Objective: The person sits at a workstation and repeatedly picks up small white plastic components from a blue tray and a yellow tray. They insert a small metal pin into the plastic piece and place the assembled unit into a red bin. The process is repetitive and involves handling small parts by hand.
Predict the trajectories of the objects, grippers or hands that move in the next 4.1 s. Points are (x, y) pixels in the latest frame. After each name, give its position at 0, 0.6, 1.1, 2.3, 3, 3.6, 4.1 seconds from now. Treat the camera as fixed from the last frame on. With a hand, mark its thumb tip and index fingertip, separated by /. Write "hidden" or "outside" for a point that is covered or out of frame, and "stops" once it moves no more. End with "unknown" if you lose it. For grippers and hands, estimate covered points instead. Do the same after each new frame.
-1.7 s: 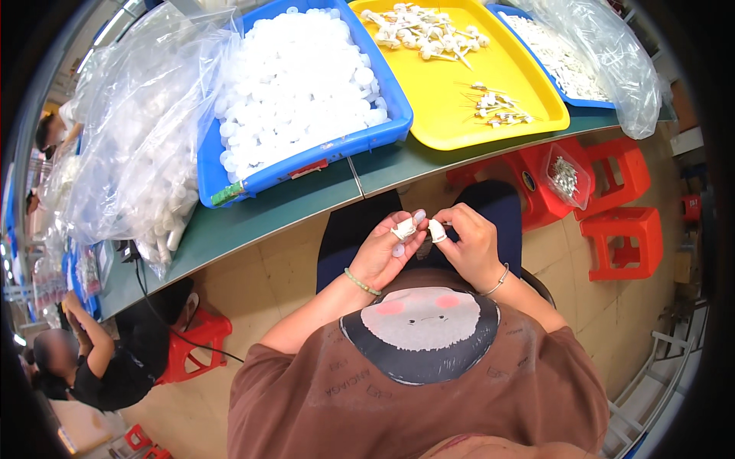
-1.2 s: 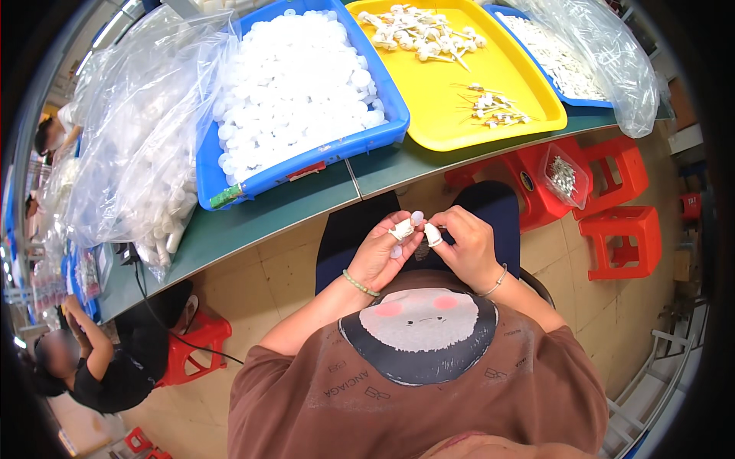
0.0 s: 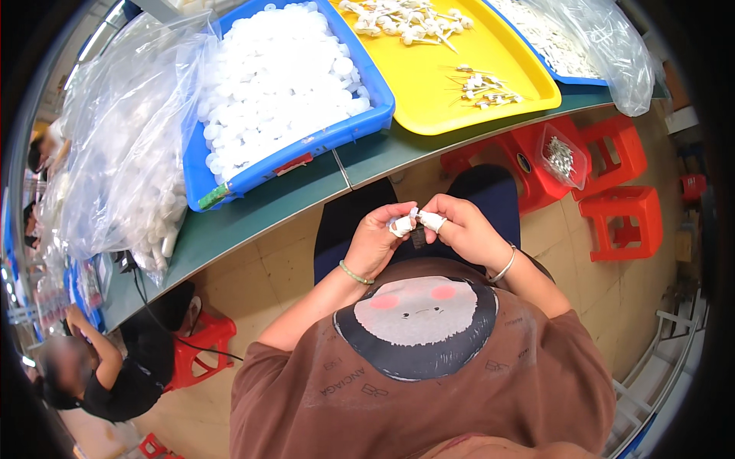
white round plastic cap: (413, 215) (410, 214) (411, 211) (388, 198) (402, 202) hidden hidden
metal pin with white stem: (421, 217) (428, 222) (428, 220) (413, 202) (418, 204) hidden hidden
left hand: (409, 222)/(411, 207) (406, 218)/(410, 207) (406, 218)/(410, 206) (384, 207)/(386, 192) (400, 212)/(399, 196) (397, 211)/(413, 200) (402, 209)/(414, 193)
right hand: (429, 221)/(426, 221) (526, 117)/(527, 104) (543, 59)/(538, 56) (453, 217)/(440, 198) (431, 220)/(429, 202) (483, 77)/(476, 60) (480, 68)/(469, 57)

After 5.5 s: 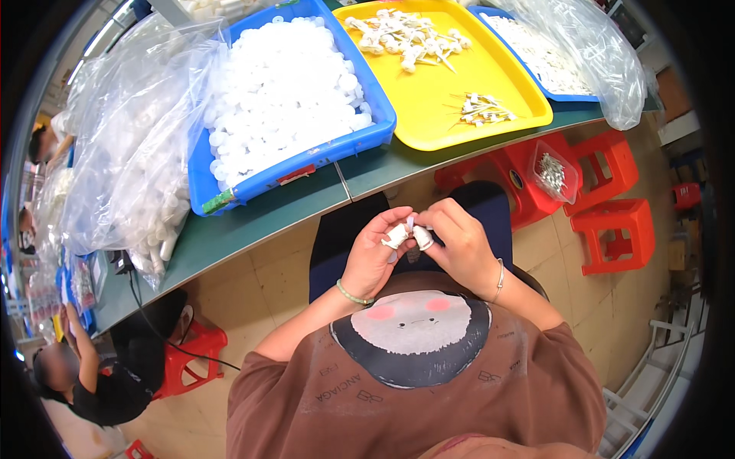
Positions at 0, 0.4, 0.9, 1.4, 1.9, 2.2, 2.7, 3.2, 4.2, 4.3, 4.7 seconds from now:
white round plastic cap: (410, 221) (409, 221) (408, 226) (402, 225) (403, 226) (406, 231) (401, 230) (387, 212) (388, 217) (386, 216) (399, 220)
metal pin with white stem: (418, 224) (425, 224) (417, 228) (409, 230) (427, 229) (430, 233) (420, 240) (409, 223) stops
left hand: (403, 230)/(407, 211) (400, 228)/(406, 212) (402, 230)/(406, 217) (398, 230)/(402, 218) (402, 237)/(404, 215) (404, 241)/(407, 219) (391, 234)/(404, 218) (371, 214)/(387, 206) (373, 226)/(386, 207) (373, 224)/(385, 207) (398, 233)/(397, 213)
right hand: (427, 236)/(426, 218) (427, 233)/(427, 221) (424, 232)/(419, 234) (415, 240)/(416, 228) (417, 247)/(417, 218) (432, 251)/(416, 221) (426, 252)/(424, 231) (538, 76)/(529, 64) (440, 237)/(436, 221) (439, 238)/(434, 221) (433, 235)/(429, 216)

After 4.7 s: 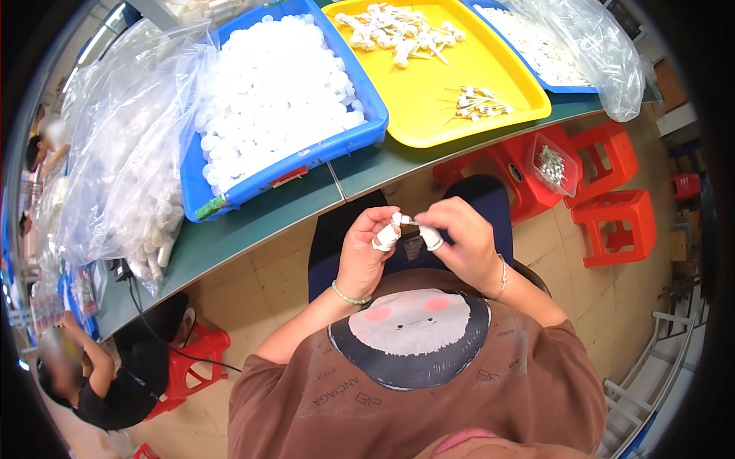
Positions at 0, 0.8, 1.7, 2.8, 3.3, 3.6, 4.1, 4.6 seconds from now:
white round plastic cap: hidden (393, 236) (402, 218) stops
right hand: (430, 233)/(426, 214) (492, 77)/(485, 64) (494, 90)/(491, 87) (418, 227)/(423, 221) (408, 236)/(419, 219) (411, 237)/(414, 222) (415, 230)/(418, 218) (410, 232)/(413, 223)

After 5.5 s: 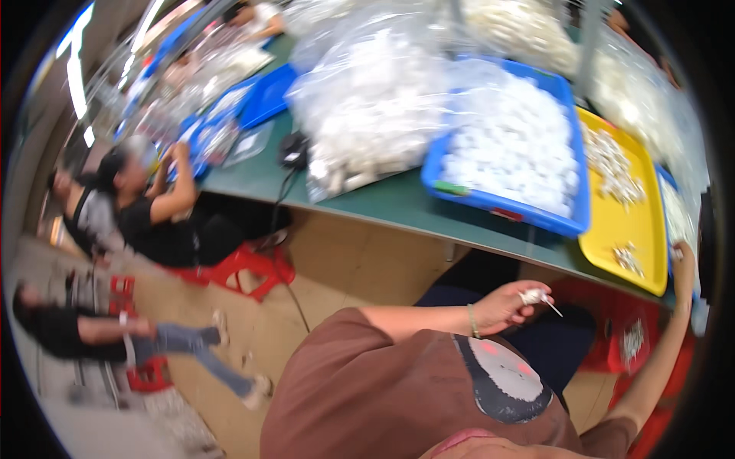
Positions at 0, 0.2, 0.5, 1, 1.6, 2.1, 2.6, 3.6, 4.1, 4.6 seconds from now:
white round plastic cap: (542, 296) (542, 288) (544, 285) (543, 285) (522, 288) (526, 290) (550, 291) (627, 216) stops
metal pin with white stem: (555, 308) (555, 297) (554, 294) (551, 294) (532, 299) (533, 297) (552, 300) (628, 209) stops
metal pin with white stem: hidden hidden hidden hidden hidden hidden hidden (640, 218) (545, 300) (544, 297)
left hand: (537, 295)/(547, 292) (537, 288)/(546, 284) (539, 282)/(546, 281) (541, 283)/(545, 281) (520, 287)/(527, 281) (525, 292)/(532, 285) (526, 301)/(537, 289) (523, 291)/(538, 284) (521, 292)/(534, 280) (522, 288)/(531, 288)

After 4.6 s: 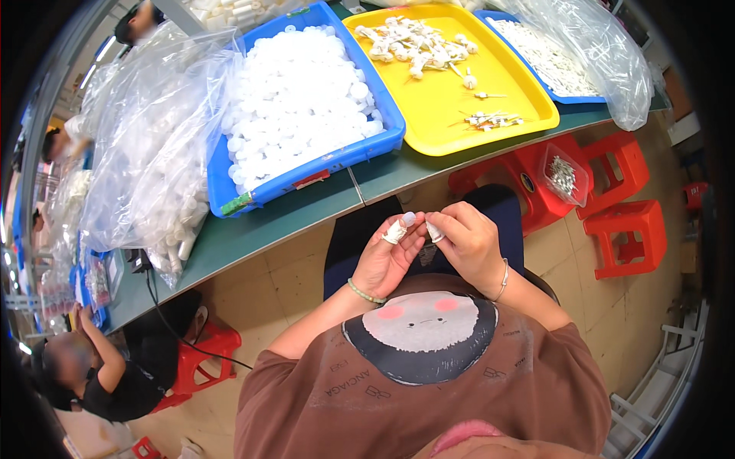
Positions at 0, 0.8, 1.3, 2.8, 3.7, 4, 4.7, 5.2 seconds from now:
left hand: (398, 224)/(409, 216) (411, 228)/(414, 209) (405, 227)/(412, 215) (397, 228)/(400, 214) (391, 223)/(392, 207) (404, 229)/(402, 211) (421, 247)/(425, 204) (332, 128)/(326, 83)
right hand: (437, 231)/(435, 217) (427, 229)/(429, 217) (429, 233)/(431, 224) (551, 76)/(551, 70) (439, 231)/(433, 220) (435, 231)/(429, 214) (479, 102)/(476, 85) (514, 116)/(511, 98)

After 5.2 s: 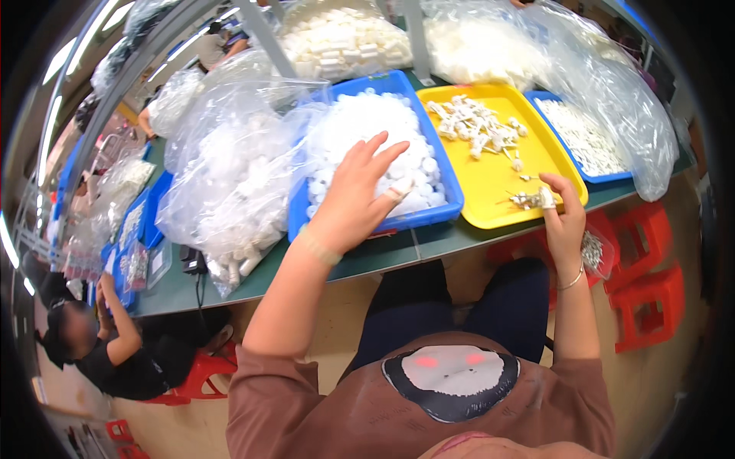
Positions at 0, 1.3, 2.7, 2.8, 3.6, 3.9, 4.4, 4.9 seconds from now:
handful of white plastic caps: hidden (367, 167) (444, 300) stops
metal pin with white stem: hidden hidden (478, 277) (472, 280) (467, 288) (466, 288) (469, 290) (462, 291)
left hand: (406, 192)/(405, 153) (350, 136)/(360, 133) (445, 285)/(453, 273) (445, 286)/(453, 274) (446, 290)/(452, 273) (449, 292)/(453, 273) (451, 296)/(457, 282) (452, 296)/(456, 284)
right hand: (549, 195)/(548, 179) (531, 182)/(528, 177) (497, 271)/(498, 261) (483, 288)/(484, 279) (471, 296)/(478, 290) (472, 296)/(478, 289) (471, 297)/(475, 289) (468, 297)/(466, 300)

